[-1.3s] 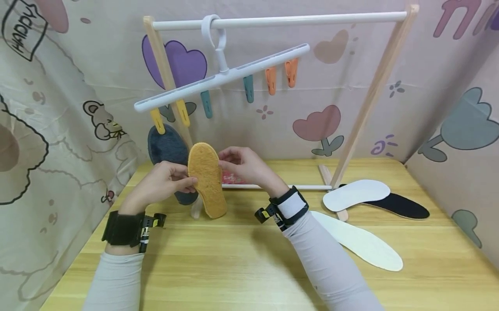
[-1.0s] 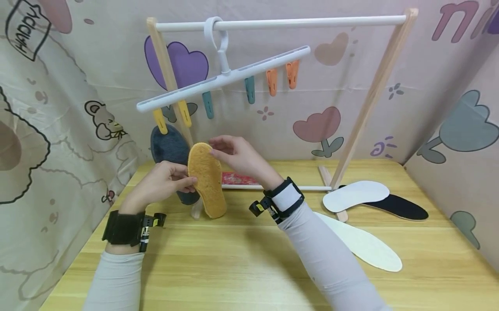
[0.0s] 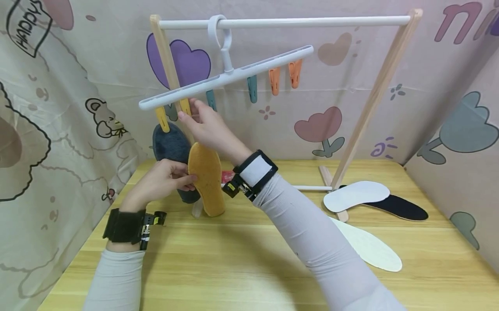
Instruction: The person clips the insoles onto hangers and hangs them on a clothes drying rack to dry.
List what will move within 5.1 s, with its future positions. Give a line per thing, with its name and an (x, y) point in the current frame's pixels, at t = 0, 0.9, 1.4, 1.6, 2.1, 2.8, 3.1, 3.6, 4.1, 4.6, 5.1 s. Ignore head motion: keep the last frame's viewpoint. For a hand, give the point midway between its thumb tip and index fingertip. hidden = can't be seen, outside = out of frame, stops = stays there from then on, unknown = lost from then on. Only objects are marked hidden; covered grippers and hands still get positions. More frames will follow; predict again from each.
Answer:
yellow fleece insole: (207, 178) (206, 176) (206, 171) (205, 169) (204, 167) (204, 164) (204, 162) (204, 162) (204, 161) (198, 158) (198, 156)
left hand: (198, 180) (197, 178) (195, 176) (194, 175) (194, 171) (194, 168) (194, 167) (195, 166) (194, 165) (189, 165) (189, 171)
right hand: (183, 105) (184, 103) (185, 105) (185, 105) (185, 106) (186, 107) (187, 108) (186, 109) (188, 109) (193, 114) (200, 120)

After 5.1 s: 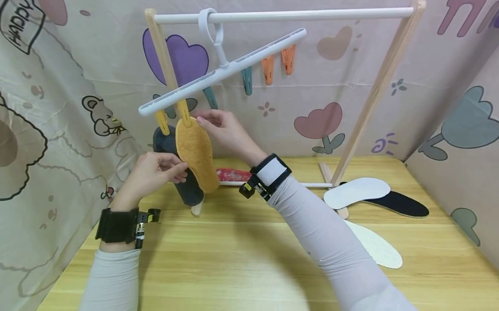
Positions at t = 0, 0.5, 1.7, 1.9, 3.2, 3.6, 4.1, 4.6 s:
red patterned insole: (239, 175) (239, 175) (239, 175) (239, 175) (241, 171) (247, 169) (260, 166) (277, 160)
left hand: (187, 170) (196, 173) (224, 181) (226, 183) (235, 190) (234, 186) (238, 178) (238, 164)
right hand: (198, 118) (209, 126) (233, 156) (237, 161) (246, 173) (247, 174) (251, 167) (257, 160)

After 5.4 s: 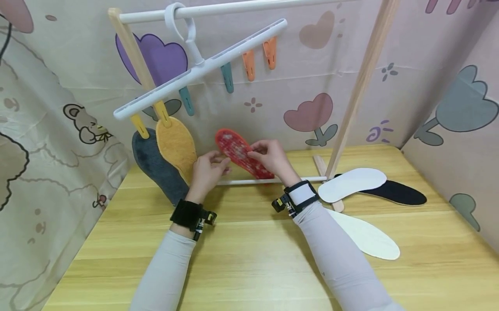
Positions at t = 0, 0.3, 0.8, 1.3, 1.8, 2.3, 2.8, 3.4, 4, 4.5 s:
red patterned insole: (243, 155) (239, 153) (235, 152) (233, 152) (230, 153) (229, 153) (225, 155) (219, 158) (213, 157) (211, 160)
left hand: (230, 156) (230, 155) (227, 151) (225, 150) (222, 151) (221, 150) (217, 151) (211, 153) (205, 153) (204, 154)
right hand: (250, 152) (248, 151) (245, 150) (244, 149) (242, 150) (240, 150) (237, 152) (232, 156) (228, 145) (215, 120)

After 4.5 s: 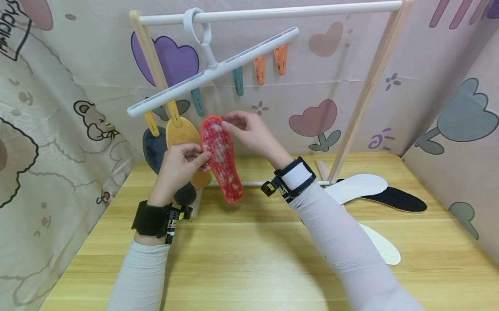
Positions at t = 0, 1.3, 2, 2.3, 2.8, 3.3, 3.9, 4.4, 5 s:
left hand: (212, 154) (206, 153) (205, 153) (205, 153) (205, 153) (206, 151) (207, 150) stops
right hand: (224, 121) (194, 91) (196, 90) stops

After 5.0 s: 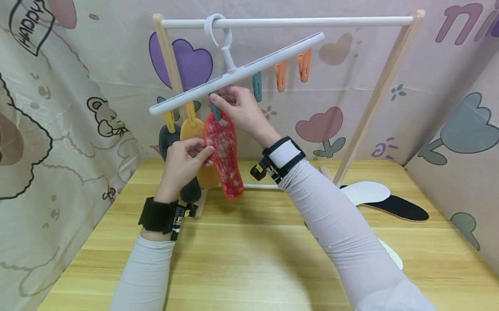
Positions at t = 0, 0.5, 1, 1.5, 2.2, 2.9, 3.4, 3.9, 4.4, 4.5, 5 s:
red patterned insole: (224, 155) (226, 153) (226, 149) (225, 149) (221, 143) stops
left hand: (215, 148) (217, 149) (219, 153) (216, 152) (217, 156) (223, 158) (231, 161) (244, 169) (269, 176) (276, 179) (303, 196)
right hand: (212, 94) (213, 95) (217, 101) (221, 106) (234, 117) (250, 133) (271, 148) (301, 166) (328, 184) (331, 188) (341, 208)

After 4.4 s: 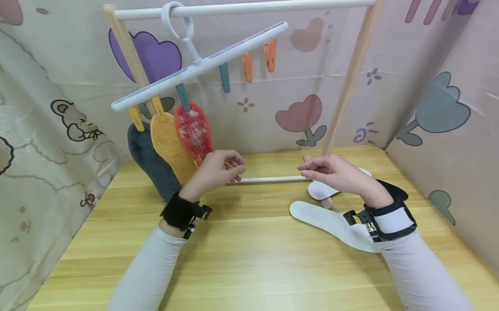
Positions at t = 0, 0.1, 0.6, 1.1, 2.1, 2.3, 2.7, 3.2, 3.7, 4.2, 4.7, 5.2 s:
long white insole: (337, 225) (337, 225) (337, 225) (337, 225) (337, 230) (337, 230) (336, 230) (334, 231) (332, 231) (330, 229) (327, 228) (320, 223)
left hand: (248, 170) (255, 172) (284, 188) (310, 197) (338, 218) (337, 218) (337, 220) (334, 224) (329, 224) (327, 225) (325, 224) (318, 218)
right hand: (307, 174) (311, 178) (322, 196) (340, 220) (352, 233) (350, 234) (346, 234) (346, 233) (349, 233) (347, 233) (348, 230) (348, 220)

